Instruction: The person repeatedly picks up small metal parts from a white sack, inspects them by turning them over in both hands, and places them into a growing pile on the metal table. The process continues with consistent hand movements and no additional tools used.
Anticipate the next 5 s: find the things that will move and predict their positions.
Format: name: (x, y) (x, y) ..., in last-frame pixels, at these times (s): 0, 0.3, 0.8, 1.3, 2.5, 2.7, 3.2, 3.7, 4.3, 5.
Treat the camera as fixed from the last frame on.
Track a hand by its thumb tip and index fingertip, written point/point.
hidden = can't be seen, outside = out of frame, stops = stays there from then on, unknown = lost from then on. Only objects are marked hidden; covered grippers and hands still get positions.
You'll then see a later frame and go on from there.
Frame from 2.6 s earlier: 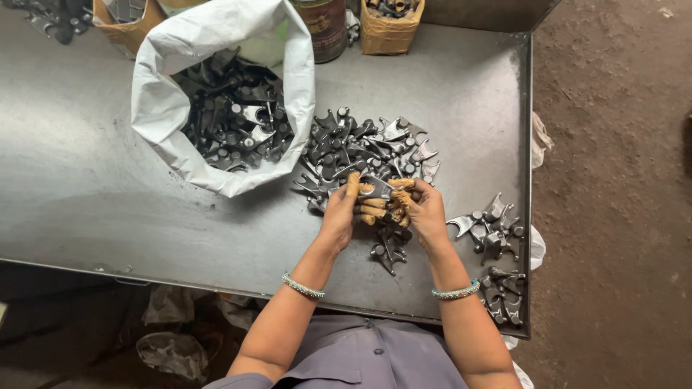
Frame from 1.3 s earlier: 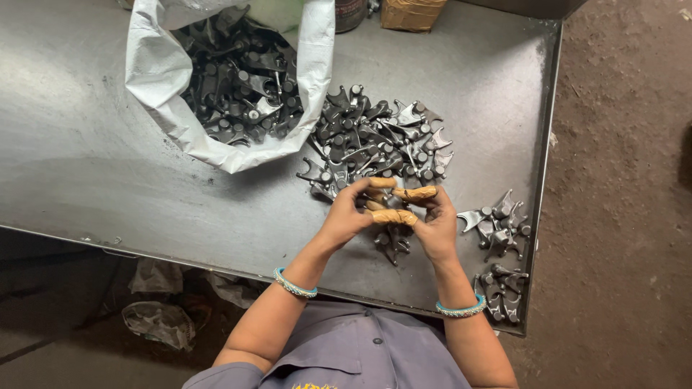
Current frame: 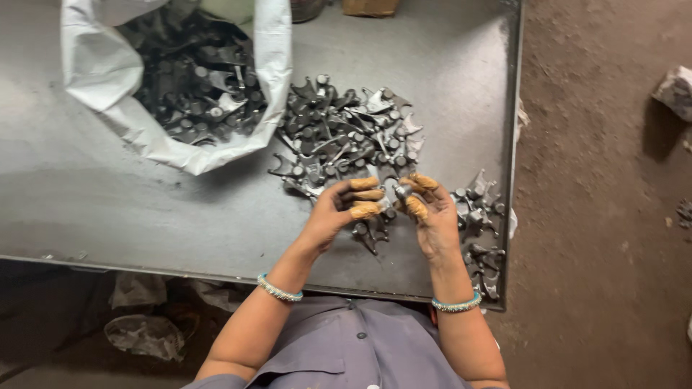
metal shift fork: (401, 193) (499, 181) (493, 183) stops
metal shift fork: hidden hidden (397, 208) (408, 212) (390, 189) (376, 183) hidden hidden hidden hidden
metal shift fork: (368, 236) (368, 236) (368, 236) (368, 236) (368, 236) (368, 236) (368, 236) (368, 236) (371, 231) (373, 186)
left hand: (367, 210)/(373, 184) (358, 214)/(361, 189) (362, 213)/(361, 192) (369, 216)/(378, 194) (373, 193)/(374, 179) (364, 180)/(361, 178) (274, 141)/(264, 125) (379, 220)/(370, 185) (264, 119)/(242, 95) (362, 191)/(358, 179)
right hand: (410, 202)/(419, 177) (485, 182)/(500, 169) (395, 218)/(407, 199) (423, 218)/(411, 210) (408, 187)/(394, 185) (395, 193)/(392, 189) (392, 205)/(400, 189) (389, 210)/(398, 191) (364, 238)/(370, 218) (395, 193)/(392, 176)

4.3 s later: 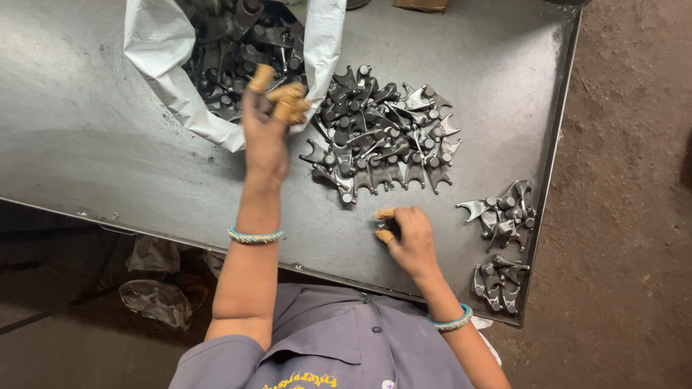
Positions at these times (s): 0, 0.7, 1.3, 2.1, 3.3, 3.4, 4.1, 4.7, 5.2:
metal shift fork: (388, 226) (397, 180) (291, 61) hidden hidden hidden hidden hidden hidden
metal shift fork: hidden hidden hidden (418, 189) (416, 194) (407, 199) hidden hidden hidden
metal shift fork: hidden hidden hidden hidden hidden hidden (406, 211) (405, 213) (304, 114)
left hand: (292, 100)/(273, 73) (381, 186)/(378, 173) (295, 115)/(287, 102) (354, 202)/(347, 165) (391, 185)/(391, 168) (400, 186)/(396, 177) (295, 111)/(286, 96) (391, 223)/(387, 186) (328, 126)/(315, 99)
right hand: (377, 234)/(385, 214) (414, 191)/(413, 174) (404, 171)/(400, 142) (438, 187)/(447, 171) (431, 204)/(421, 193) (424, 201)/(419, 188) (402, 209)/(411, 192) (410, 220)/(417, 199) (416, 212)/(429, 194)

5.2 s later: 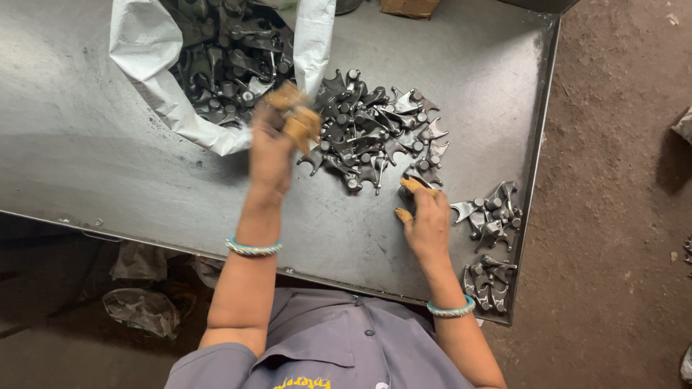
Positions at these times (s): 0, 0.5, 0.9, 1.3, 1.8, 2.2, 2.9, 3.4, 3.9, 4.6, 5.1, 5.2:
metal shift fork: (416, 179) (405, 195) (382, 196) hidden hidden hidden hidden hidden hidden hidden hidden hidden
metal shift fork: hidden hidden (413, 171) (410, 172) (395, 189) (392, 174) hidden hidden hidden hidden hidden hidden
metal shift fork: hidden hidden hidden hidden hidden hidden (411, 181) (399, 186) (299, 127) hidden hidden hidden
metal shift fork: hidden hidden hidden hidden hidden hidden hidden hidden hidden (397, 172) (396, 190) (387, 195)
left hand: (312, 123)/(299, 97) (392, 209)/(385, 169) (392, 205)/(389, 188) (276, 98)/(232, 72) (382, 188)/(384, 179) (370, 170)/(376, 172) (276, 109)/(266, 100) (380, 194)/(373, 162) (321, 134)/(311, 114) (349, 171)/(346, 152) (380, 198)/(372, 178) (380, 197)/(373, 180)
right hand: (402, 210)/(415, 192) (410, 202)/(418, 183) (401, 198)/(412, 178) (403, 181)/(402, 158) (415, 190)/(420, 171) (414, 178)/(406, 171) (400, 189)/(409, 167) (398, 196)/(408, 175) (374, 158)/(385, 135) (409, 179)/(405, 165) (421, 183)/(403, 189) (414, 185)/(393, 188)

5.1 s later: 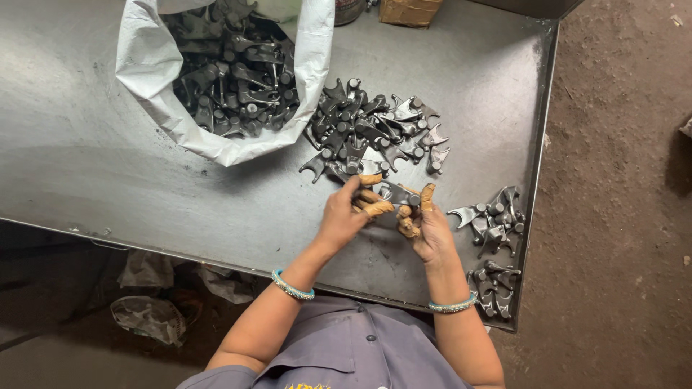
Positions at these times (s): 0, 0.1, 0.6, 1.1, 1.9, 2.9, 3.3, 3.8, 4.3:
metal shift fork: hidden hidden (377, 206) (390, 211) (274, 107) hidden hidden hidden hidden
metal shift fork: hidden hidden hidden hidden hidden (405, 182) (314, 165) hidden hidden
metal shift fork: hidden hidden hidden hidden (374, 205) (374, 205) (385, 208) (409, 200) (374, 208)
left hand: (383, 204)/(375, 184) (383, 203)/(376, 186) (283, 129)/(267, 113) (366, 201)/(370, 181) (285, 142)/(285, 134) (363, 201)/(351, 175) (333, 160)/(328, 151) (336, 155)/(325, 128) (380, 216)/(381, 201)
right hand: (424, 189)/(406, 194) (417, 190)/(396, 194) (392, 213)/(388, 194) (408, 218)/(404, 198) (384, 191)/(389, 162) (412, 190)/(408, 178) (368, 209)/(394, 173) (404, 213)/(414, 188) (390, 211)/(397, 191)

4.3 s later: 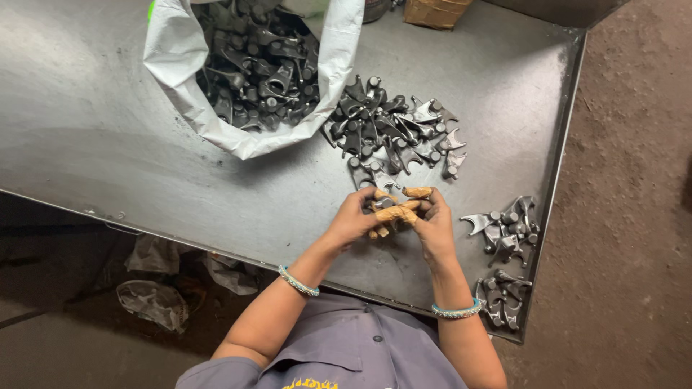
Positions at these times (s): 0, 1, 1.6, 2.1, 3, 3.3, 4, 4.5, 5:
metal shift fork: hidden (413, 204) (397, 197) (277, 75) hidden hidden hidden hidden hidden
metal shift fork: hidden (390, 182) (389, 187) (389, 190) (408, 201) (324, 151) hidden hidden hidden
metal shift fork: hidden hidden (375, 172) (375, 172) (393, 186) (399, 191) (418, 205) (521, 223) (519, 232)
left hand: (391, 213)/(392, 198) (364, 186)/(365, 168) (379, 195)/(383, 196) (317, 138)/(310, 130) (394, 206)/(396, 194) (325, 137)/(330, 131) (387, 216)/(391, 181) (357, 180)/(344, 118) (346, 159)/(348, 105)
right hand: (401, 209)/(409, 189) (429, 209)/(437, 185) (411, 205)/(406, 195) (372, 198)/(392, 184) (428, 199)/(421, 199) (403, 198)/(410, 181) (414, 215)/(429, 197) (513, 224)/(526, 212) (387, 189)/(392, 169)

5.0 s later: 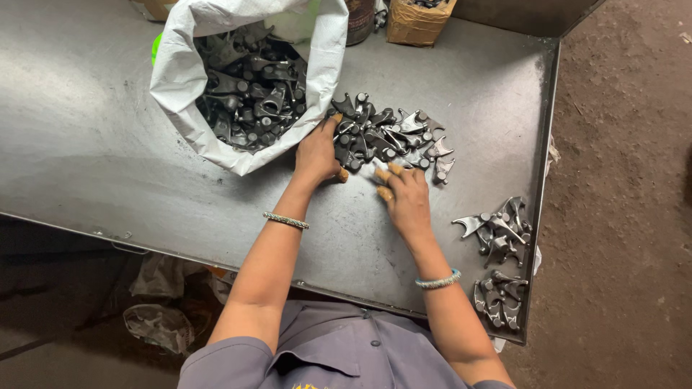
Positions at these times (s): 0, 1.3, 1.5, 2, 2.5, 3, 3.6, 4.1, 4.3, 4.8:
metal shift fork: (382, 169) (351, 188) (275, 97) hidden hidden hidden hidden hidden hidden hidden
metal shift fork: hidden hidden (396, 200) (421, 204) (371, 186) hidden hidden hidden hidden hidden
metal shift fork: hidden hidden hidden hidden hidden (375, 191) (390, 203) (275, 90) hidden hidden
left hand: (338, 167)/(337, 116) (355, 186)/(356, 184) (303, 145)/(298, 129) (380, 204)/(379, 183) (362, 186)/(364, 184) (348, 192)/(341, 169) (378, 215)/(370, 192) (287, 133)/(271, 117) (325, 157)/(311, 138) (333, 178)/(329, 157)
right hand: (379, 193)/(382, 173) (391, 200)/(395, 186) (385, 209)/(392, 192) (441, 208)/(433, 204) (404, 200)/(400, 198) (371, 198)/(383, 183) (389, 221)/(401, 190) (363, 191)/(375, 171) (369, 184)/(379, 175) (353, 200)/(359, 183)

